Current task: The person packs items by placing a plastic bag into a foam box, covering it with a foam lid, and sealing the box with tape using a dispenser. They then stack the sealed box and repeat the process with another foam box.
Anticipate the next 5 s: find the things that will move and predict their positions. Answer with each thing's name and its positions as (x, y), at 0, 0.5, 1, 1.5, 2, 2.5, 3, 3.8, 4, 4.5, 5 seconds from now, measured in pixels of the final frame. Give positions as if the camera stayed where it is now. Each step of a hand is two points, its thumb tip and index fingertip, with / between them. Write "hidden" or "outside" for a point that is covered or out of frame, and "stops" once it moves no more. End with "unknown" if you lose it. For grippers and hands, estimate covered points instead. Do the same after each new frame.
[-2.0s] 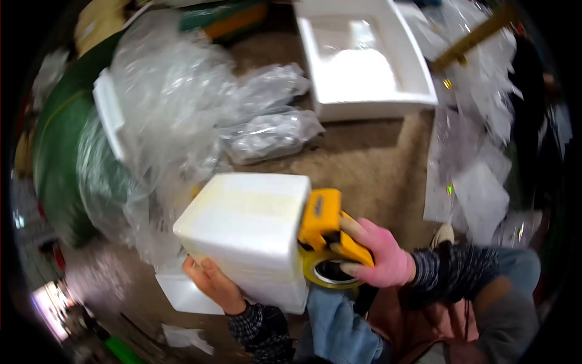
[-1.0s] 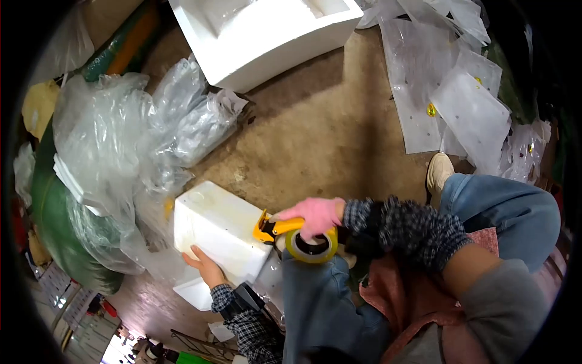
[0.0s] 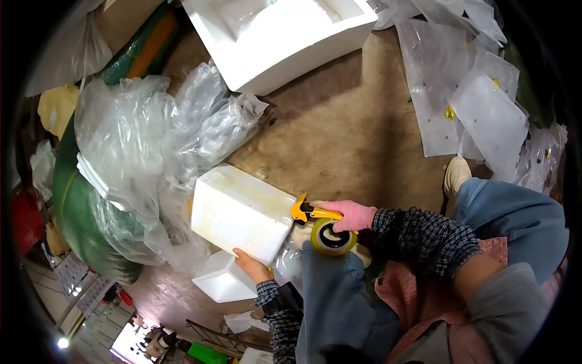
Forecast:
taped white foam box: (242, 214) (231, 198) (238, 195) (232, 205) (234, 198) (239, 193) (236, 192) (241, 194) (246, 185) outside outside
yellow tape dispenser: (326, 226) (298, 182) (311, 218) (278, 175) (299, 193) (326, 217) (306, 173) (362, 175) (361, 169) stops
left hand: (232, 247)/(238, 243) (224, 223)/(244, 206) (207, 203)/(180, 194) (270, 230)/(220, 228) (280, 237)/(225, 231) (284, 216)/(238, 217) (285, 214)/(233, 194) (210, 222)/(190, 234) (199, 214)/(213, 208) outside outside
right hand: (334, 228)/(312, 201) (304, 177)/(273, 158) (319, 219)/(304, 188) (283, 177)/(256, 158) (302, 191)/(272, 175) (335, 216)/(312, 186) (311, 169)/(283, 147) (365, 181)/(348, 156) (274, 160)/(273, 144) unknown

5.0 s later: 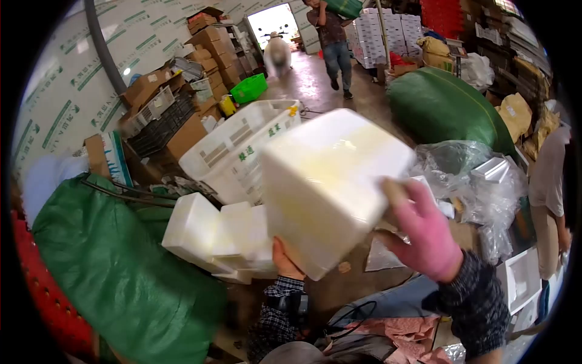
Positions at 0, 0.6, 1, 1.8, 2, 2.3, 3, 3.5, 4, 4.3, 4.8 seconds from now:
taped white foam box: (332, 187) (213, 223) (212, 228) hidden hidden hidden hidden hidden hidden hidden hidden
large crumpled clear plastic bag: (468, 182) (468, 182) (468, 182) (468, 182) (468, 182) (468, 182) (468, 182) (468, 182) (481, 186) (482, 194) (496, 191)
left hand: (271, 234)/(287, 217) (185, 242)/(177, 252) (240, 262)/(247, 259) (468, 274)/(470, 270) (460, 271)/(463, 268) (466, 250)/(471, 236) (429, 201)/(417, 194) (485, 191)/(490, 175) (492, 203)/(493, 192) (478, 214)/(480, 210) (490, 174)/(487, 183)
right hand: (384, 234)/(383, 182) (398, 222)/(396, 182) (470, 272)/(479, 242) (486, 345)/(491, 339) (484, 337)/(488, 335) (461, 322)/(472, 317) (453, 312)/(461, 312) (451, 314)/(459, 315) stops

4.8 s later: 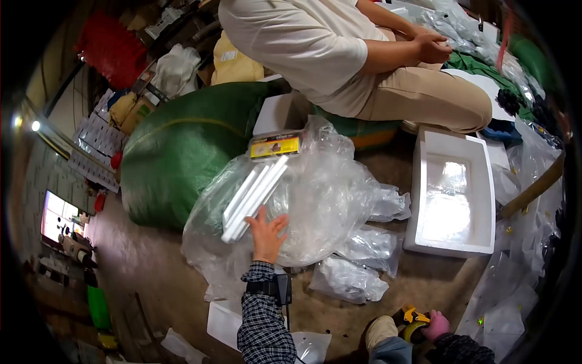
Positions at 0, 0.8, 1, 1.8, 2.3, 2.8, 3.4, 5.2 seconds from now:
yellow tape dispenser: (415, 325) (416, 326) (411, 326) (420, 338) stops
small white foam box: (280, 114) (280, 114) (280, 114) (280, 114) (280, 114) (280, 114) (280, 114) (393, 298)
large crumpled clear plastic bag: (291, 200) (286, 207) (280, 214) (280, 214) (280, 214) (280, 214) (316, 215) (294, 212)
small yellow carton: (275, 147) (275, 147) (275, 147) (275, 147) (275, 147) (280, 148) (292, 170) (292, 170)
left hand: (251, 212)/(268, 206) (316, 256)/(309, 245) (296, 347)/(311, 312) (241, 339)/(223, 333) (225, 321)/(201, 299) (295, 150)/(282, 130) (301, 155)/(292, 159) (350, 358)/(362, 342)
right hand: (421, 328)/(430, 315) (421, 328)/(429, 315) (422, 327)/(428, 313) (432, 339)/(439, 324) (449, 277)/(455, 268) (414, 198)/(434, 178) (416, 197)/(429, 184) (462, 192)/(445, 197)

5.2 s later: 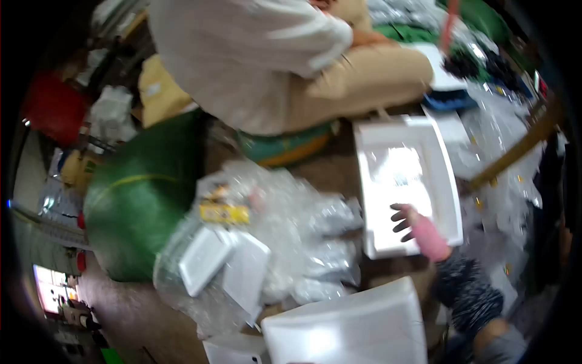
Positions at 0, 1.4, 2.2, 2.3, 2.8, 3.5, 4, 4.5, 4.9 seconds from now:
small white foam box: (346, 329) (403, 295) stops
inflated clear plastic pouch: (318, 291) (318, 291) (318, 291) (318, 291) (319, 293) (325, 352) (403, 319) (410, 301) (403, 296)
left hand: outside (354, 331)/(350, 324) (332, 307)/(316, 310) (335, 304)/(320, 306) (283, 281)/(276, 275) (288, 363)/(288, 332) (382, 314)/(366, 291) (401, 315)/(384, 292) (386, 309)/(375, 300)
right hand: (408, 205)/(391, 207) (434, 291)/(446, 272) (393, 329)/(399, 318) (383, 331)/(389, 320) (335, 303)/(351, 288) outside/(358, 342) (430, 324)/(436, 309) (434, 282)/(439, 288) (414, 276)/(419, 276)

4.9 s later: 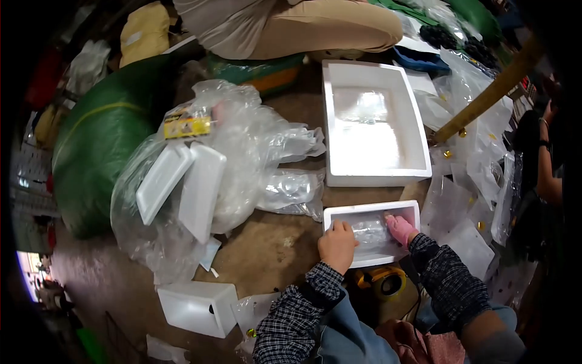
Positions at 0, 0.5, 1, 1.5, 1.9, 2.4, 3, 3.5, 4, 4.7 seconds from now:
small white and blue ice pack: (209, 253) (209, 253) (209, 253) (209, 253) (240, 263) (325, 281) (413, 226) (414, 224) (418, 226) (404, 222)
left hand: (354, 242)/(340, 230) (317, 236)/(307, 216) (195, 275)/(178, 267) (227, 331)/(207, 329) (214, 246)/(205, 239) (342, 297)/(309, 252) (394, 247)/(410, 217) (388, 246)/(395, 225) (396, 243)/(400, 225) (392, 236)/(389, 233)
right hand: (381, 215)/(386, 220) (399, 266)/(402, 251) (410, 258)/(412, 238) (424, 259)/(423, 243) (435, 270)/(436, 253) (345, 312)/(361, 259) (407, 241)/(427, 218) (413, 238)/(426, 216) (414, 240)/(427, 220) (398, 238)/(413, 216)

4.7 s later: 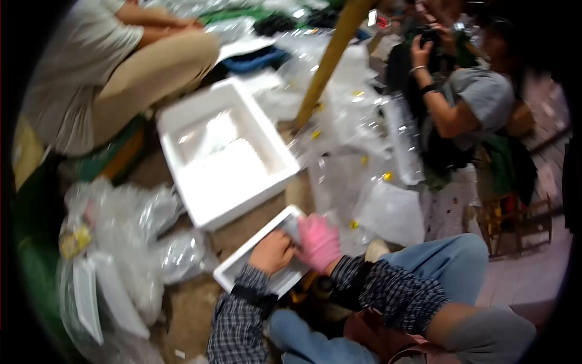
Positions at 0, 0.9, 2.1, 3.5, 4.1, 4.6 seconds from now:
white foam lid: (86, 298) (86, 298) (87, 296) (272, 261) (270, 254) (279, 252)
small white and blue ice pack: (291, 230) (295, 245) hidden hidden hidden hidden
left hand: (290, 247)/(286, 245) (293, 253)/(287, 244) (100, 317)/(81, 308) (226, 260)/(223, 259) (294, 273)/(274, 244) (295, 273)/(276, 247)
right hand: (296, 246)/(299, 219) (311, 246)/(294, 230) (315, 244)/(305, 218) (286, 215)/(292, 201) (286, 207)/(292, 199) (316, 264)/(313, 261)

